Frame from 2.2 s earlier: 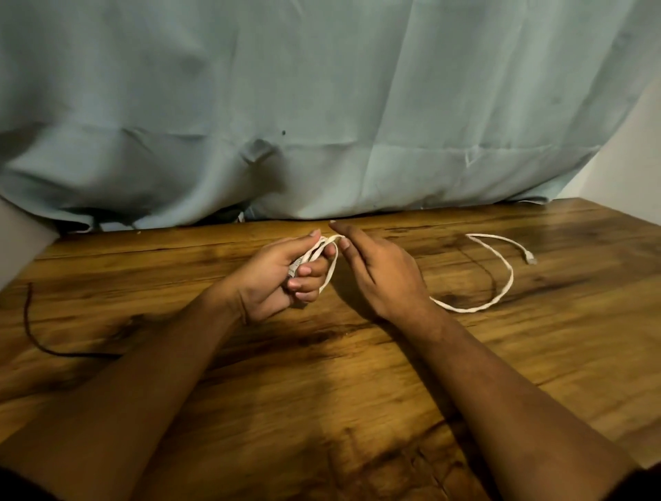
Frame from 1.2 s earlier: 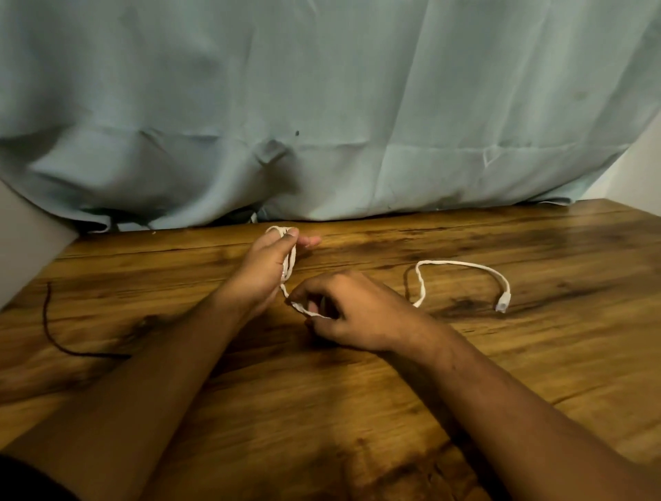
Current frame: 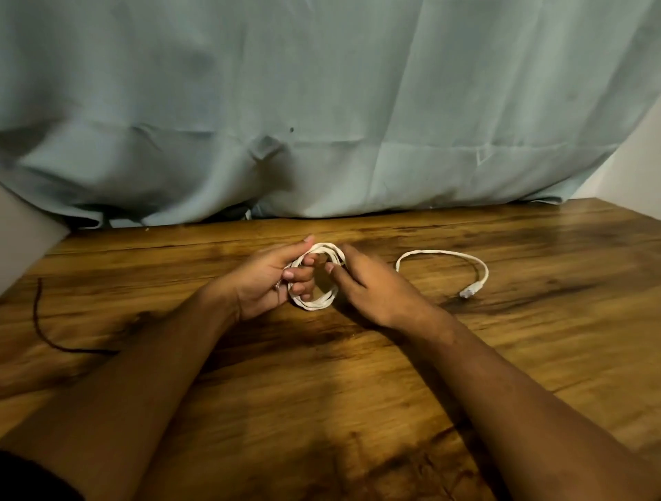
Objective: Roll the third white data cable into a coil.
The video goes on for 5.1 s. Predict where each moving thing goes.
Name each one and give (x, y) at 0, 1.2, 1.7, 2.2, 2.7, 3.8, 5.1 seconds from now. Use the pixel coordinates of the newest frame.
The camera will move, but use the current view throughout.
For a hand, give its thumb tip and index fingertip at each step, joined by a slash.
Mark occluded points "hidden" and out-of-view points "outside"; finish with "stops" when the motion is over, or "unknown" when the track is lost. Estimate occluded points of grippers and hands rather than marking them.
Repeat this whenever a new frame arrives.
white data cable: (322, 271) (331, 266) (337, 254) (330, 263) (321, 232) (317, 271) (279, 235)
left hand: (316, 238)/(310, 263) (335, 247)/(329, 274) (334, 212)/(344, 238) (315, 223)/(307, 253) (289, 195)/(295, 210) (317, 250)/(318, 269) (255, 193)/(262, 202)
right hand: (326, 263)/(329, 266) (339, 252)/(346, 260) (342, 238)/(333, 245) (343, 239)/(342, 245) (337, 257)/(339, 244) (347, 229)/(345, 203) (310, 276)/(300, 266)

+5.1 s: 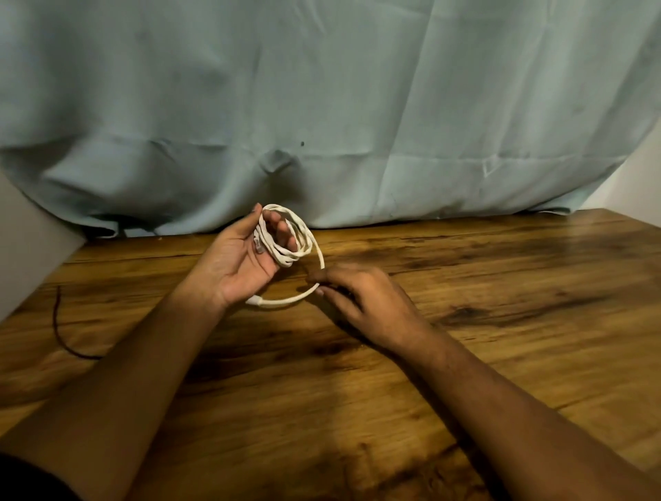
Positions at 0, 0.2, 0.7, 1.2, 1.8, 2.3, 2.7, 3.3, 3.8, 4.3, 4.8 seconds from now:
white data cable: (289, 246) (282, 245) (286, 252) (302, 257) (316, 255) (321, 297) (327, 294) (320, 304) (333, 294) stops
left hand: (266, 205)/(274, 214) (260, 204)/(267, 210) (273, 212)/(286, 217) (286, 225)/(301, 231) (298, 218)/(311, 239) (336, 248)/(333, 272) (334, 251)/(333, 271) (341, 252)/(323, 281) (335, 272)/(327, 263) (332, 271)/(321, 267) (334, 273)/(311, 286)
right hand: (319, 286)/(309, 276) (327, 281)/(319, 270) (311, 295)/(308, 291) (314, 285)/(315, 281) (336, 260)/(337, 265) (338, 266)/(329, 235) (341, 264)/(335, 248) (331, 279)/(340, 267) (339, 272)/(348, 276) (338, 273)/(345, 282) (339, 275)/(350, 283)

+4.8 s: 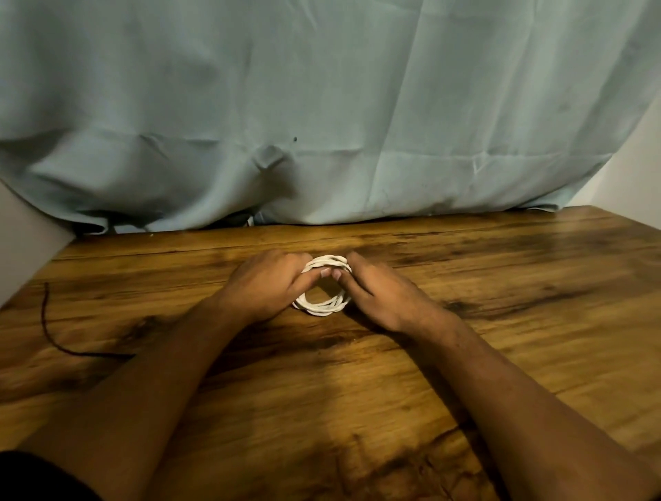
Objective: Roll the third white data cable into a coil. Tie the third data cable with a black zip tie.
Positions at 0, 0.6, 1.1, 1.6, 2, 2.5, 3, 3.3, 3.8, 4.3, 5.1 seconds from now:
white data cable: (323, 287) (328, 274) (327, 273) (330, 280) (335, 277) (337, 274) (337, 271) (334, 276) (292, 261) (102, 251) (198, 267)
black zip tie: (63, 349) (63, 349) (63, 349) (63, 349) (63, 349) (63, 349) (63, 349) (63, 349) (63, 349) (91, 355) (292, 299)
left hand: (327, 268)/(304, 281) (322, 263)/(312, 257) (321, 258)/(308, 258) (328, 268)/(324, 280) (338, 265)/(347, 268) (330, 255)/(338, 264) (335, 242)/(330, 265) (333, 253)/(328, 272) (280, 231)/(278, 253) (68, 222)/(75, 246) (176, 238)/(184, 260)
right hand: (332, 270)/(343, 278) (339, 263)/(348, 259) (336, 260)/(349, 259) (341, 265)/(351, 268) (344, 259)/(352, 265) (346, 255)/(353, 262) (348, 254)/(356, 259) (346, 262)/(354, 258) (331, 265)/(338, 260) (130, 346)/(159, 326) (315, 302)/(315, 304)

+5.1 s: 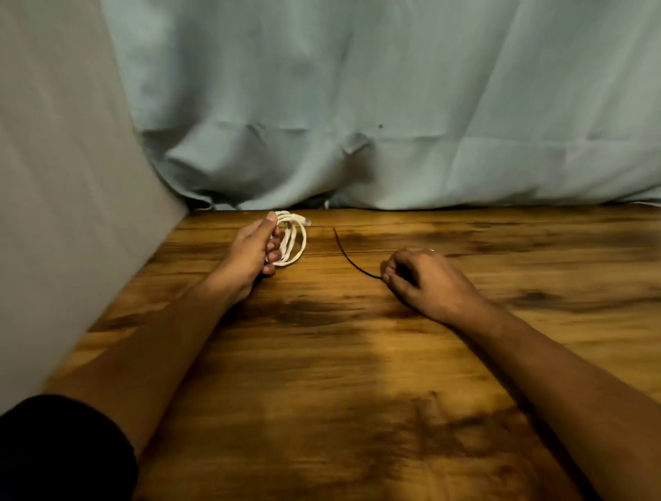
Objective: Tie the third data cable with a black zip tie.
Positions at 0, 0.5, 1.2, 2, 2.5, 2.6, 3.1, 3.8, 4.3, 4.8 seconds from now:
white data cable: (289, 239) (380, 231) (381, 230) (376, 225) (396, 232) (401, 232) (404, 234) (384, 236) (394, 232) (396, 233)
black zip tie: (368, 274) (432, 273) (437, 233) (428, 248) (417, 254) (417, 254) (420, 260) (419, 228) (437, 259) (435, 269)
left hand: (273, 213)/(279, 232) (368, 206)/(372, 225) (370, 207)/(374, 225) (361, 204)/(366, 219) (385, 206)/(395, 227) (387, 202)/(399, 227) (395, 207)/(396, 233) (379, 214)/(373, 230) (414, 242)/(402, 239) (419, 247)/(409, 243)
right hand: (388, 278)/(389, 280) (435, 262)/(455, 273) (446, 241)/(441, 237) (429, 245)/(432, 254) (418, 248)/(410, 252) (417, 247)/(411, 251) (410, 244)/(411, 250) (475, 197)/(466, 193) (450, 214)/(448, 206) (438, 222)/(435, 216)

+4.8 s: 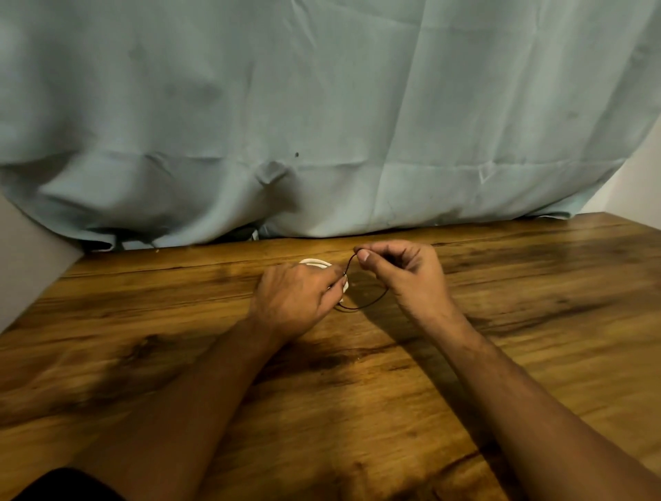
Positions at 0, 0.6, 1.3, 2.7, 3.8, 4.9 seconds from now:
white data cable: (322, 269) (323, 269) (348, 294) (355, 300) (371, 307) (355, 297)
black zip tie: (364, 306) (361, 314) (355, 320) (380, 249) (396, 250) (354, 280)
left hand: (345, 282)/(337, 277) (348, 282)/(338, 279) (355, 272)/(353, 269) (357, 272)/(363, 285) (369, 269)/(360, 293) (350, 262)/(350, 280)
right hand: (363, 255)/(359, 248) (356, 263)/(351, 258) (361, 274)/(360, 271) (367, 255)/(366, 256) (374, 261)/(373, 265) (353, 278)/(352, 278)

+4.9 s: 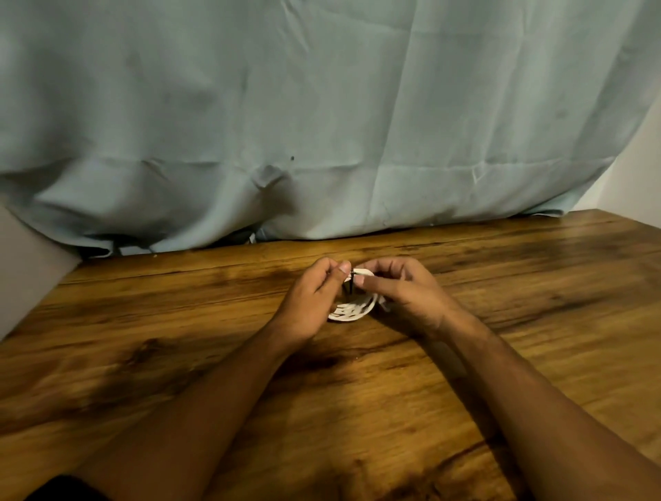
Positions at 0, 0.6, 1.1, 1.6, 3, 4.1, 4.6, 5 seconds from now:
white data cable: (353, 297) (353, 295) (344, 300) (337, 298) (359, 301) (347, 297) (356, 303) (356, 305)
black zip tie: (351, 281) (350, 288) (349, 297) (350, 297) (364, 287) (350, 281) (369, 255) (359, 271)
left hand: (347, 263)/(348, 281) (345, 260)/(350, 277) (336, 256)/(344, 274) (336, 257)/(342, 272) (370, 297)/(361, 297) (340, 264)/(343, 278) (352, 272)/(350, 280) (354, 276)/(352, 282)
right hand: (350, 279)/(349, 279) (354, 285)/(356, 261) (352, 279)/(348, 274) (345, 277)/(341, 274) (357, 273)/(357, 282) (350, 287)/(350, 273) (360, 266)/(363, 274) (360, 268)/(370, 256)

